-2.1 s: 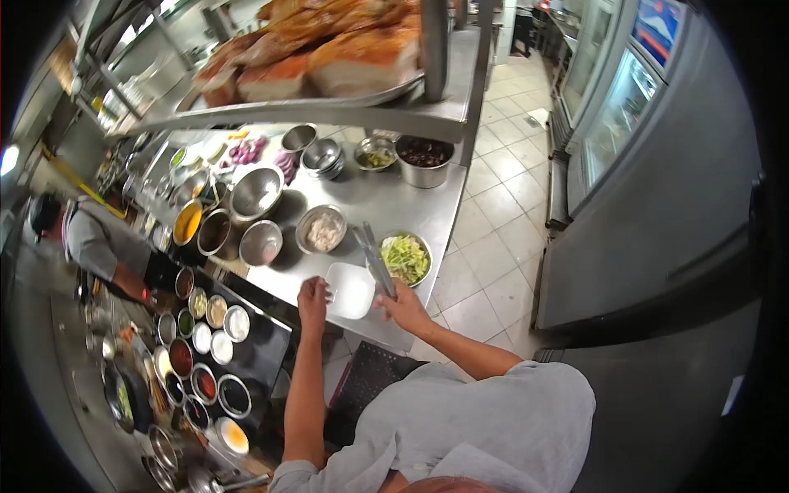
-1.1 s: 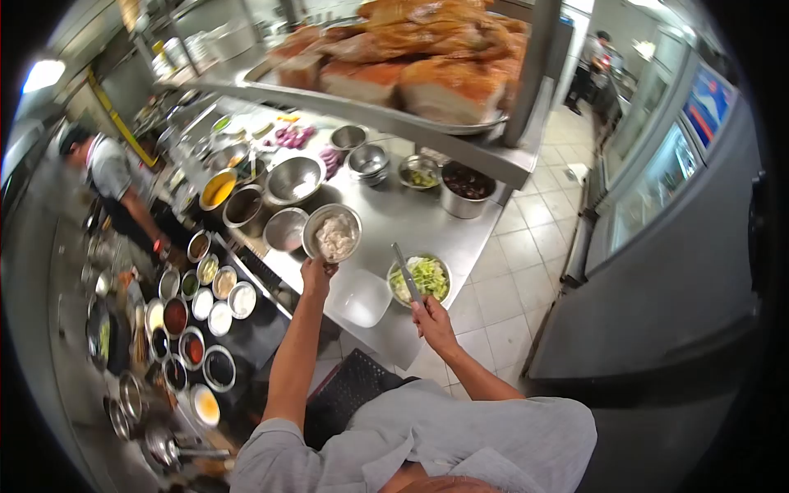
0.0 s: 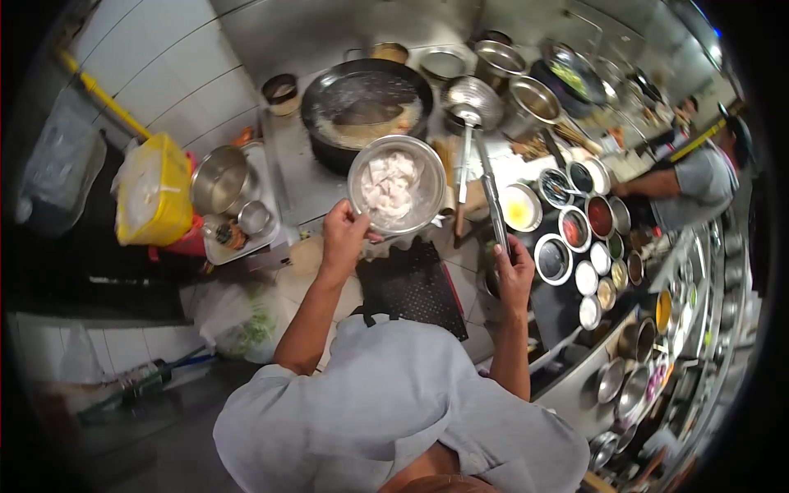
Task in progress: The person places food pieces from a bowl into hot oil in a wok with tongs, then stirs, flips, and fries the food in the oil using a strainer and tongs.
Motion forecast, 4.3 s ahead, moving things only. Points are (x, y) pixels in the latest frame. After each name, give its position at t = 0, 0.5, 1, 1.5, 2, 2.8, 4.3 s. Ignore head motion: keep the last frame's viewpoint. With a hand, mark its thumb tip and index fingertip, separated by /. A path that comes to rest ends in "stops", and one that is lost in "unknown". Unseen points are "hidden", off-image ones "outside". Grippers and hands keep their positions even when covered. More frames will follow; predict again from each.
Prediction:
steel bowl of raw meat pieces: (397, 185) (343, 144) (359, 132) (450, 137) (582, 295) (587, 412) hidden
metal tongs: (493, 203) (384, 145) (390, 134) (466, 147) (575, 311) (578, 417) hidden
left hand: (367, 212)/(367, 213) (334, 182)/(332, 186) (348, 176)/(348, 175) (413, 168)/(413, 169) (544, 283)/(543, 282) (575, 403)/(574, 402) (380, 212)/(379, 211)
right hand: (497, 247)/(500, 239) (408, 159)/(411, 150) (418, 141)/(417, 132) (480, 178)/(487, 169) (560, 340)/(572, 331) (568, 436)/(573, 431) (391, 186)/(410, 160)

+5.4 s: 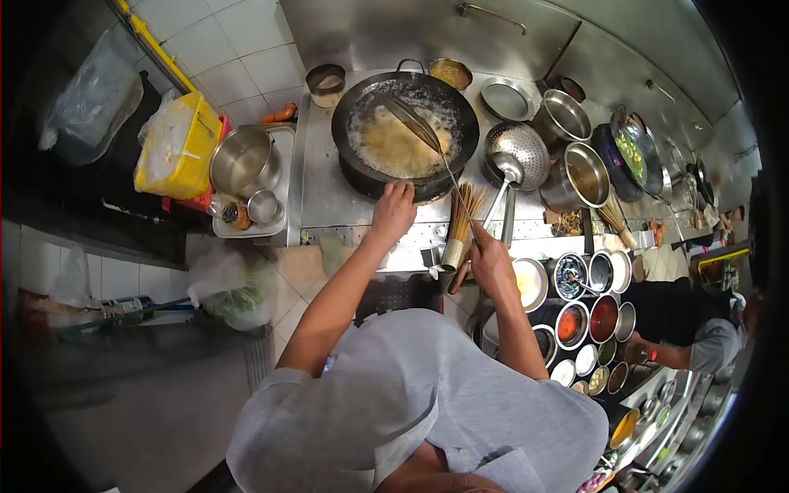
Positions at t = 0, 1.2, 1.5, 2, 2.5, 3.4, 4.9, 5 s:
wire mesh strainer: (411, 120) (439, 122) (416, 133) (407, 125) (425, 108) (376, 78) (421, 109) (432, 110)
gray-green cloth: (335, 254) (335, 254) (330, 247) (331, 247) (330, 247) (333, 249) (395, 196) (404, 192)
left hand: (413, 208)/(411, 184) (376, 227)/(362, 204) (338, 260)/(317, 251) (341, 259)/(320, 252) (341, 259)/(321, 254) (342, 259)/(322, 253) (385, 173)/(397, 183) (395, 171)/(407, 181)
right hand: (477, 243)/(473, 221) (490, 197)/(483, 186) (469, 205)/(459, 197) (456, 203)/(449, 193) (464, 185)/(461, 169) (437, 177)/(434, 158) (476, 232)/(475, 212) (482, 237)/(481, 216)

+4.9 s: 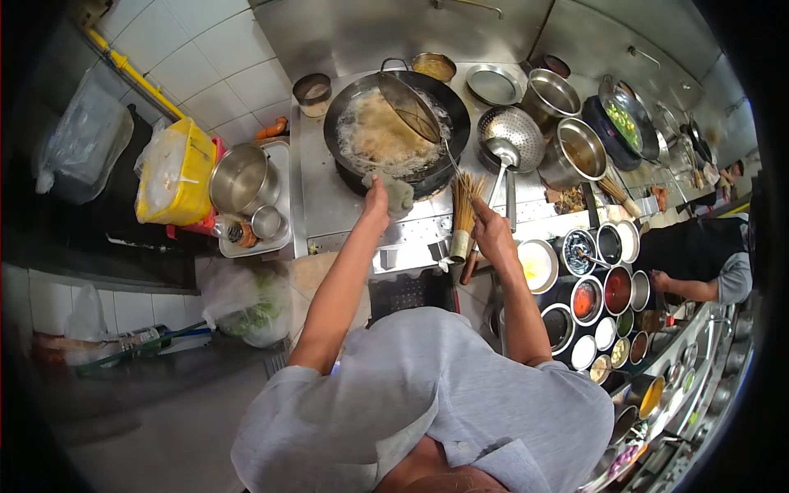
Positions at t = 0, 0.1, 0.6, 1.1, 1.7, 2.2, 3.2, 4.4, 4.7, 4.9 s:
wire mesh strainer: (409, 106) (419, 105) (442, 103) (549, 97) (559, 88) stops
gray-green cloth: (394, 195) (404, 189) (404, 190) (356, 248) (354, 250) (353, 252) (358, 268) stops
left hand: (382, 173)/(395, 181) (391, 170)/(405, 178) (399, 175)/(406, 177) (360, 254)/(345, 245) (361, 258)/(340, 254) (360, 260)/(340, 250) (368, 332)/(361, 318) unknown
right hand: (479, 219)/(476, 200) (485, 224)/(482, 203) (487, 228)/(488, 210) (551, 190)/(550, 179) (578, 147)/(569, 145) (506, 254)/(505, 268) (405, 347)/(412, 340) (427, 350)/(433, 353) (431, 354)/(435, 358) (434, 353)/(438, 357)

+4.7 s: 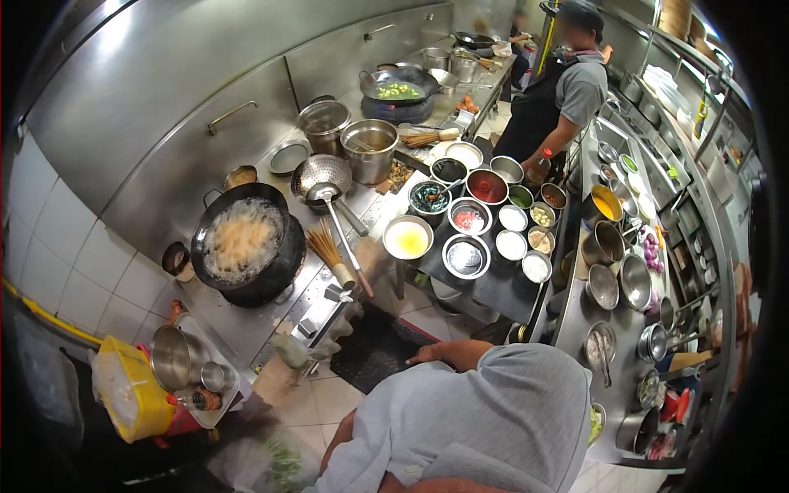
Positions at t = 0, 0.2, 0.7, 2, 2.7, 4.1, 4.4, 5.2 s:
right hand: (405, 363)/(416, 365) (407, 361)/(418, 362) (405, 363)/(413, 361) (538, 61)/(501, 2) (694, 120)/(681, 51) (410, 354)/(416, 350) (422, 350)/(432, 351) (395, 342)/(400, 342)

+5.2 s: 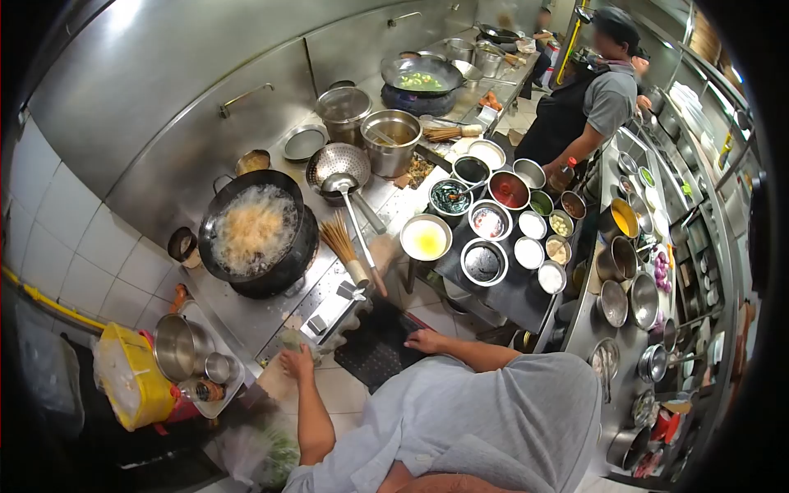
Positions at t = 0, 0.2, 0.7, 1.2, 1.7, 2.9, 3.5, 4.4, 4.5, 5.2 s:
wire mesh strainer: (343, 104) (343, 104) (343, 104) (288, 106) (221, 212) (270, 201) (250, 232) (246, 212) (246, 211) (216, 213)
right hand: (406, 344)/(411, 344) (387, 305)/(387, 318) (402, 131)/(388, 141) (346, 176)/(343, 170) (293, 235)/(285, 225) (335, 222)/(326, 216) (316, 247)/(310, 244) (309, 232)/(303, 224) (308, 231)/(302, 223) (290, 239)/(284, 228)

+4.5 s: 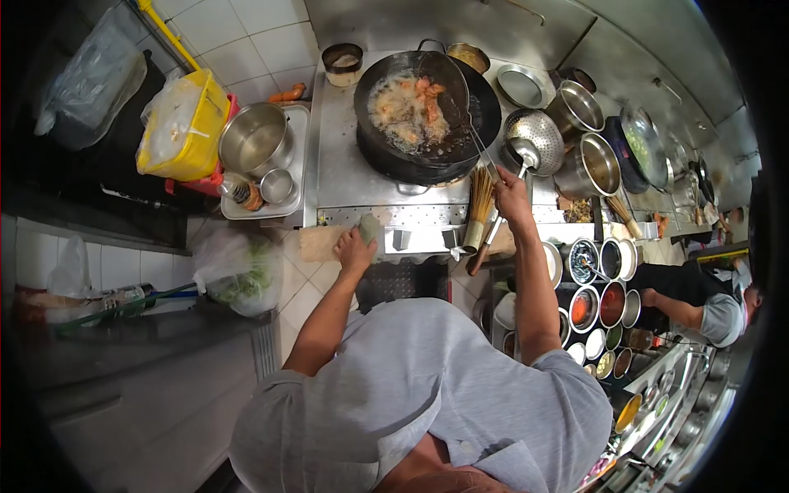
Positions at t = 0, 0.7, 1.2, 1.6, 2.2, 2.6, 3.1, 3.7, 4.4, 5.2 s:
wire mesh strainer: (441, 94) (412, 67) (440, 91) (424, 89) (417, 80) (445, 81) (480, 83) (440, 104) (444, 108) (465, 88)
left hand: (374, 242)/(356, 229) (374, 242)/(355, 229) (374, 241)/(355, 229) (375, 242)/(357, 230) (374, 241)/(355, 229) (373, 248)/(354, 233) (373, 301)/(374, 311) (369, 305)/(371, 318) (346, 297)/(347, 304) (349, 309)/(347, 316)
right hand: (493, 180)/(492, 165) (469, 166)/(471, 150) (507, 193)/(504, 173) (481, 192)/(479, 173) (477, 190)/(475, 173) (500, 200)/(501, 185) (521, 175)/(522, 165) (491, 188)/(487, 177) (498, 202)/(493, 190) (503, 184)/(506, 172)

